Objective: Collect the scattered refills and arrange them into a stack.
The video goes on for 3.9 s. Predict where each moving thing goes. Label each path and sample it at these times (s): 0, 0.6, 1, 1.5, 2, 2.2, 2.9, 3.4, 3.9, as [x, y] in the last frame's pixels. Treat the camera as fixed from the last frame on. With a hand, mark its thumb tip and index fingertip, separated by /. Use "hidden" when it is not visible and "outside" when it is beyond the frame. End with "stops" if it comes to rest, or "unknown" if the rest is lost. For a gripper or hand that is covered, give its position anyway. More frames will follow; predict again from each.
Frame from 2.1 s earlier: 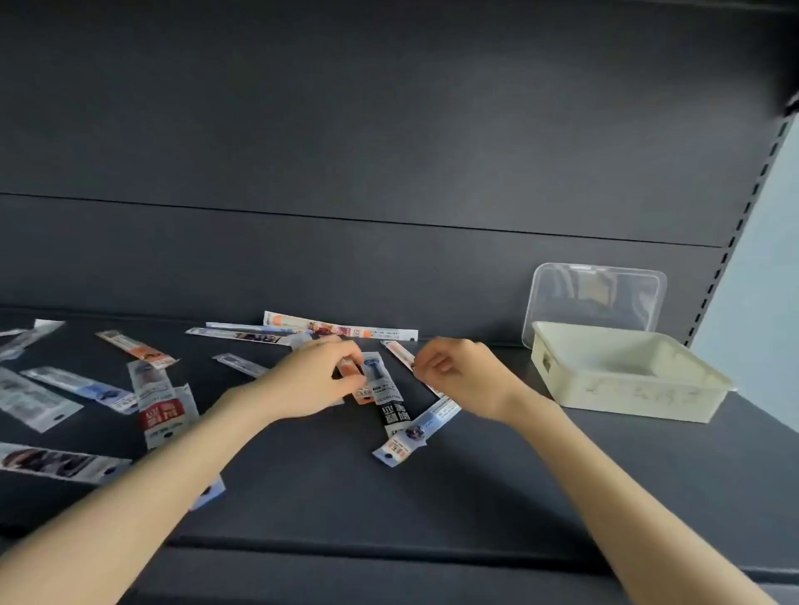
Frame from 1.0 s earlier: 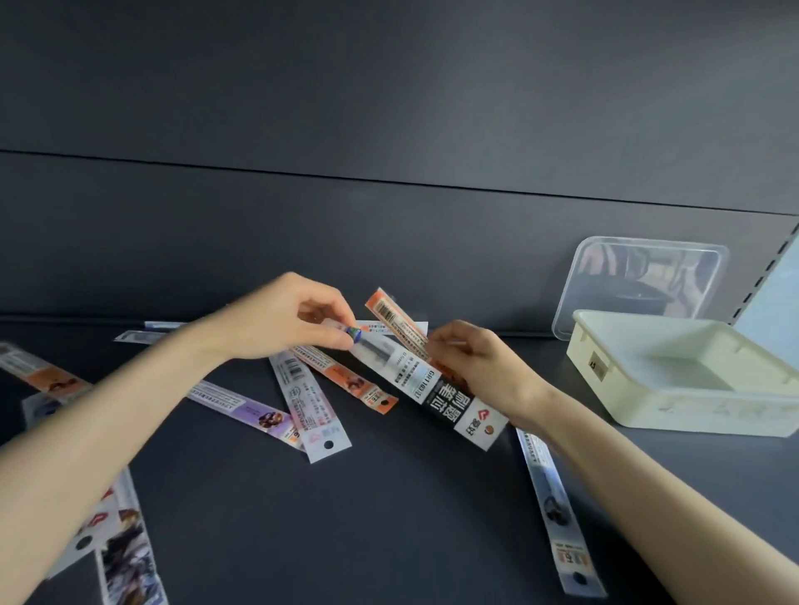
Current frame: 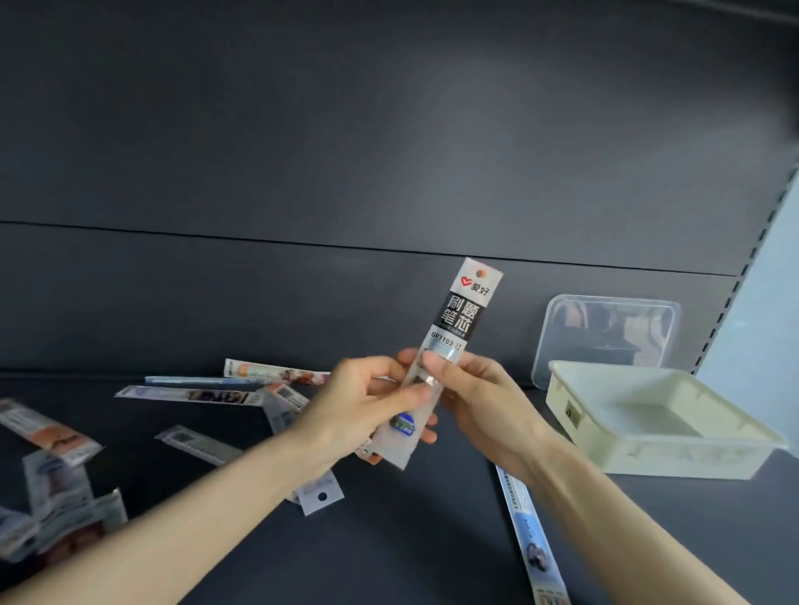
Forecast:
stack of refill packets: hidden hidden [633, 441] [537, 482] [398, 387] [384, 376] [386, 331] [398, 347] [379, 335]
black-label refill packet: [438, 362] [628, 406] [646, 445] [553, 484] [398, 386] [384, 377] [387, 328] [410, 332] hidden
blue refill packet: [529, 536] [529, 536] [610, 562] [568, 559] [366, 386] [347, 359] hidden hidden hidden
clear red-label refill packet: [303, 462] [303, 462] [303, 462] [303, 462] [303, 462] [311, 460] [326, 353] [371, 357] [356, 358]
orange illustrated refill packet: [300, 402] [300, 402] [300, 402] [300, 402] [300, 402] [323, 440] [330, 312] [283, 336] [349, 364]
left hand: [430, 391]/[427, 392] [566, 491]/[543, 489] [553, 559]/[530, 524] [480, 488]/[455, 424] [297, 442]/[323, 395] [301, 440]/[332, 407] [347, 332]/[356, 340] [282, 320]/[318, 342] [324, 334]/[323, 353]
right hand: [422, 355]/[398, 363] [586, 400]/[557, 406] [594, 442]/[594, 461] [506, 538]/[518, 539] [368, 395]/[377, 403] [345, 379]/[365, 390] [347, 329]/[345, 341] [376, 324]/[371, 340] [343, 325]/[344, 342]

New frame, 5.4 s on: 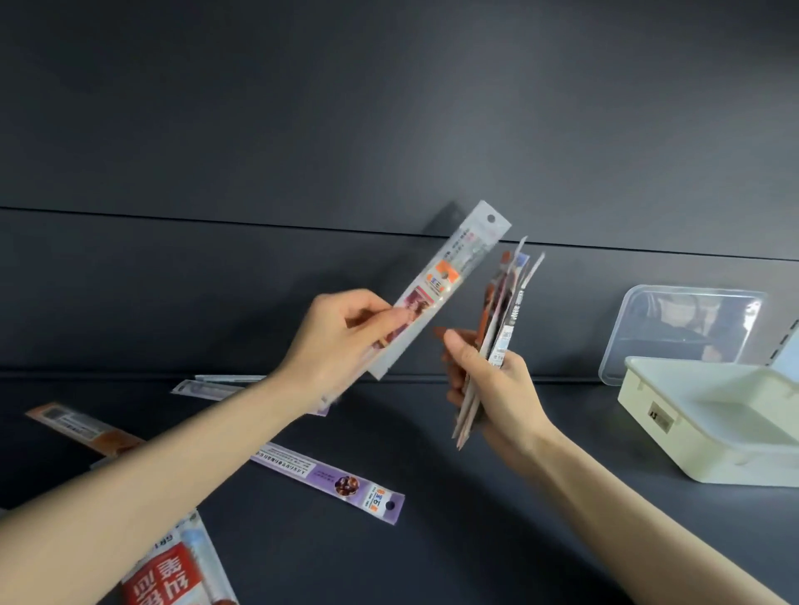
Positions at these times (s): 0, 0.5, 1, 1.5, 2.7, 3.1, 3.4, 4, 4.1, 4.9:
stack of refill packets: [496, 343] [492, 344] [450, 372] [429, 373] [358, 344] [304, 343] [312, 344] [357, 393] [381, 422] [492, 486]
orange and pink refill packet: [393, 327] [351, 354] [419, 379] [420, 383] [316, 352] [227, 344] [231, 343] hidden hidden hidden
white red-label refill packet: [439, 289] [467, 344] [452, 364] [450, 354] [376, 334] [324, 331] [335, 332] hidden hidden hidden
purple illustrated refill packet: [225, 392] [225, 392] [225, 392] [225, 392] [225, 392] [252, 385] [254, 386] [269, 471] [309, 493] hidden
slim blue refill packet: [235, 378] [235, 378] [235, 378] [235, 378] [235, 378] [214, 377] [206, 394] [167, 476] [209, 519] hidden
purple refill packet: [318, 475] [318, 475] [318, 475] [318, 475] [318, 475] [318, 475] [318, 475] [329, 485] [330, 487] [344, 501]
left hand: [404, 313]/[403, 321] [358, 323]/[368, 330] [417, 336]/[412, 333] [457, 335]/[461, 323] [248, 413]/[255, 361] [248, 380]/[255, 376] [244, 375]/[243, 378] [299, 446]/[302, 440] [334, 486]/[334, 470] [336, 503]/[339, 496]
right hand: [440, 335]/[434, 347] [450, 329]/[447, 334] [389, 394]/[373, 357] [392, 414]/[380, 388] [313, 361]/[339, 372] [262, 351]/[271, 371] [271, 350]/[293, 364] [297, 377]/[304, 380] [320, 410]/[323, 401] [406, 519]/[424, 526]

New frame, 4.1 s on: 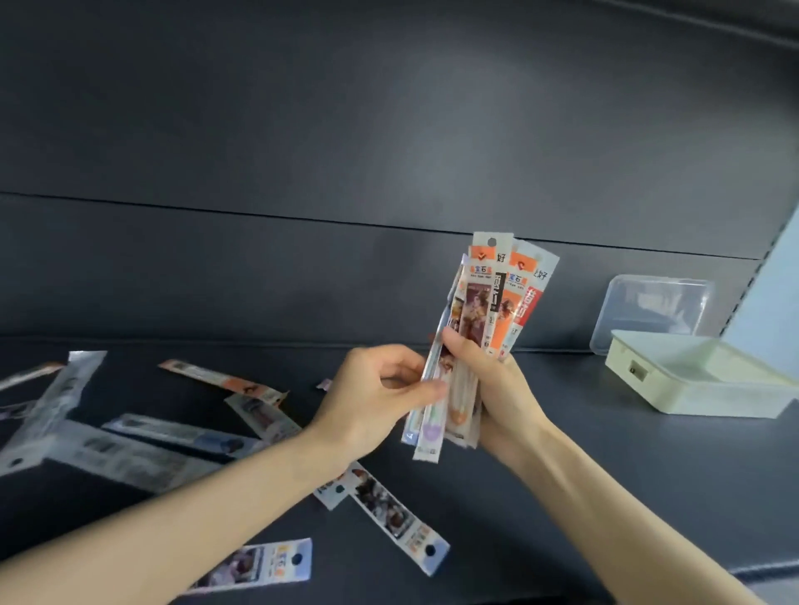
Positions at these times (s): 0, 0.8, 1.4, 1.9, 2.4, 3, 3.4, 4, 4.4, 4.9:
stack of refill packets: [474, 343] [541, 386] [527, 398] [526, 401] [507, 407] [527, 393] [561, 348] [476, 399] [452, 411] [436, 399]
purple refill packet: [403, 415] [413, 420] [476, 388] hidden hidden hidden hidden hidden hidden hidden
red-label refill packet: [293, 449] [293, 449] [293, 449] [293, 449] [303, 452] [366, 385] [379, 387] [436, 400] [424, 417] [420, 397]
blue illustrated refill packet: [381, 503] [381, 503] [381, 503] [381, 503] [377, 503] [443, 306] [513, 360] hidden hidden hidden
left hand: [445, 385]/[441, 377] [418, 421]/[416, 419] [486, 375]/[491, 374] [416, 482]/[425, 436] [362, 506]/[379, 468] [438, 331]/[421, 331] [451, 324]/[439, 347] [470, 285]/[464, 310] [503, 374]/[500, 353] [488, 379]/[482, 368]
right hand: [437, 335]/[429, 335] [486, 410]/[499, 412] [470, 438]/[474, 420] [461, 433]/[493, 444] [444, 432]/[475, 459] [477, 398]/[464, 416] [497, 345]/[488, 346] [432, 454]/[425, 423] [418, 477]/[395, 433] [391, 457]/[392, 413]

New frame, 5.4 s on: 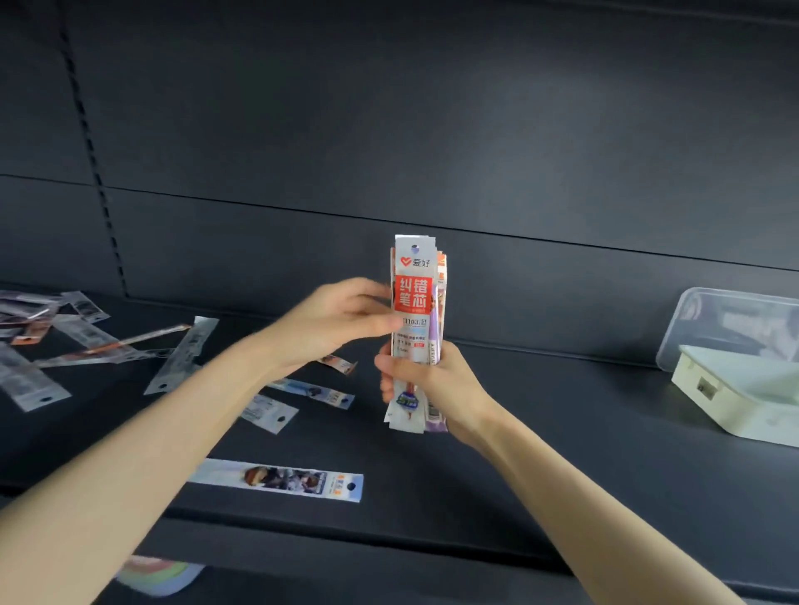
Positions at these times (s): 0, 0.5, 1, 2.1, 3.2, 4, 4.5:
stack of refill packets: [416, 334] [344, 314] [358, 317] [426, 370] [422, 380] [346, 358] [315, 279]
red-label refill packet: [412, 334] [295, 302] [294, 300] hidden hidden hidden hidden
light blue refill packet: [303, 390] [303, 390] [277, 354] [384, 378] [392, 392] [297, 364] [270, 275]
orange barcode refill packet: [331, 362] [331, 362] [309, 367] hidden hidden hidden hidden
blue and white illustrated refill packet: [272, 478] [272, 478] [272, 478] [272, 478] [272, 478] [229, 407] [238, 288]
clear black-label refill packet: [250, 405] [250, 405] [250, 405] [250, 405] [250, 405] [241, 403] [251, 315]
left hand: [405, 327]/[407, 299] [265, 380]/[301, 328] [279, 364]/[282, 358] [392, 415]/[382, 402] [357, 402]/[362, 368] [225, 419]/[230, 401] [244, 296]/[255, 293]
right hand: [376, 360]/[382, 359] [315, 327]/[323, 341] [329, 328]/[336, 341] [375, 380]/[376, 372] [370, 408]/[374, 406] [294, 378]/[310, 388] [277, 295]/[284, 301]

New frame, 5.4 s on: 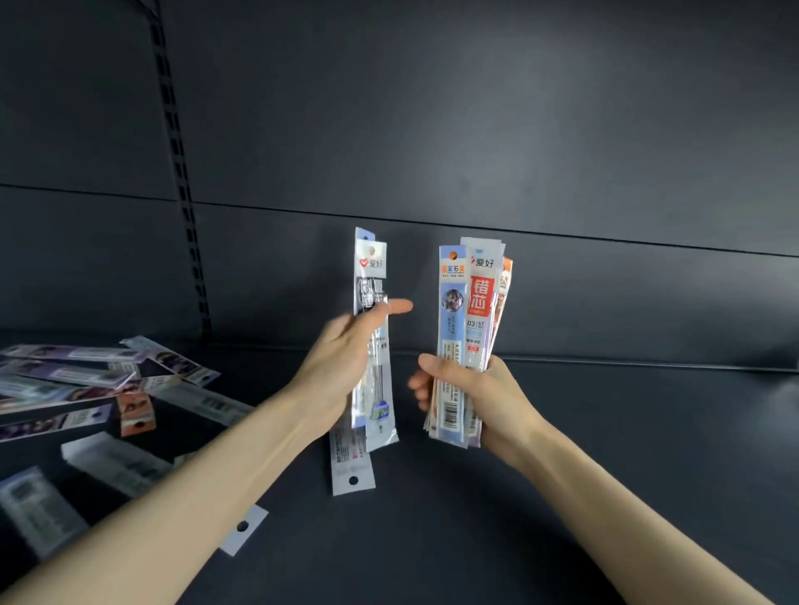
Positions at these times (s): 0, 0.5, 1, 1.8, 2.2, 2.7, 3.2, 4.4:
stack of refill packets: [467, 343] [448, 358] [466, 351] [446, 353] [441, 361] [440, 341] [436, 355] [407, 370]
light blue refill packet: [452, 346] [434, 361] [450, 354] hidden hidden hidden hidden hidden
blue and white illustrated refill packet: [363, 324] [381, 338] [378, 314] hidden hidden hidden hidden hidden
clear black-label refill packet: [375, 346] [401, 357] [411, 360] [439, 374] [436, 376] [416, 354] [406, 361] hidden
clear black-label refill packet: [350, 449] [350, 449] [350, 449] [350, 449] [350, 449] [350, 449] [358, 407] [382, 371]
left hand: [387, 294]/[416, 300] [411, 302]/[423, 313] [415, 325]/[417, 303] [491, 339]/[484, 316] [481, 340]/[479, 333] [374, 385]/[340, 360] [370, 413]/[351, 399] [383, 332]/[379, 307]
right hand: [418, 360]/[419, 363] [392, 383]/[390, 354] [423, 360]/[419, 356] [399, 418]/[403, 392] [400, 404]/[404, 380] [392, 362]/[413, 378] [397, 375]/[400, 380] [368, 402]/[354, 376]

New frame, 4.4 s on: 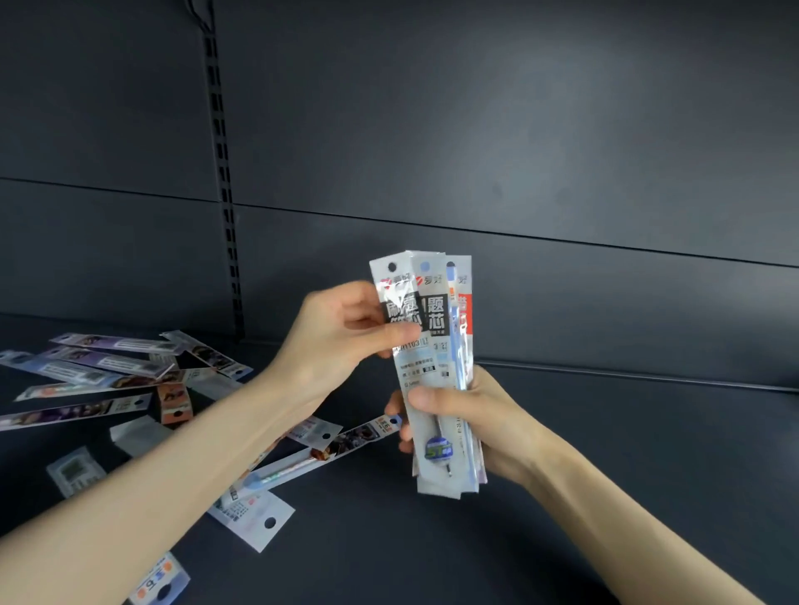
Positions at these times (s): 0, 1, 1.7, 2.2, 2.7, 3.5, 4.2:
stack of refill packets: [439, 373] [458, 368] [377, 359] [382, 367] [402, 367] [535, 365] [475, 322]
clear black-label refill packet: [416, 372] [461, 376] hidden hidden hidden hidden hidden
slim orange refill packet: [261, 447] [261, 447] [298, 409] [303, 406] [302, 296] [421, 327] hidden
blue picture refill packet: [318, 454] [318, 454] [248, 427] [244, 423] [253, 325] [494, 382] [449, 315]
clear red-label refill packet: [256, 405] [256, 405] [260, 409] [263, 411] [237, 355] [410, 447] [364, 348]
left hand: [416, 334]/[412, 309] [433, 366]/[420, 325] [309, 438]/[314, 416] [312, 437]/[300, 423] [313, 337]/[313, 345] [448, 392]/[436, 366] [377, 304]/[408, 337]
right hand: [400, 402]/[386, 376] [409, 402]/[411, 395] [332, 385]/[345, 386] [346, 388]/[341, 387] [358, 383]/[365, 389] [471, 360]/[442, 342] [427, 322]/[436, 334]

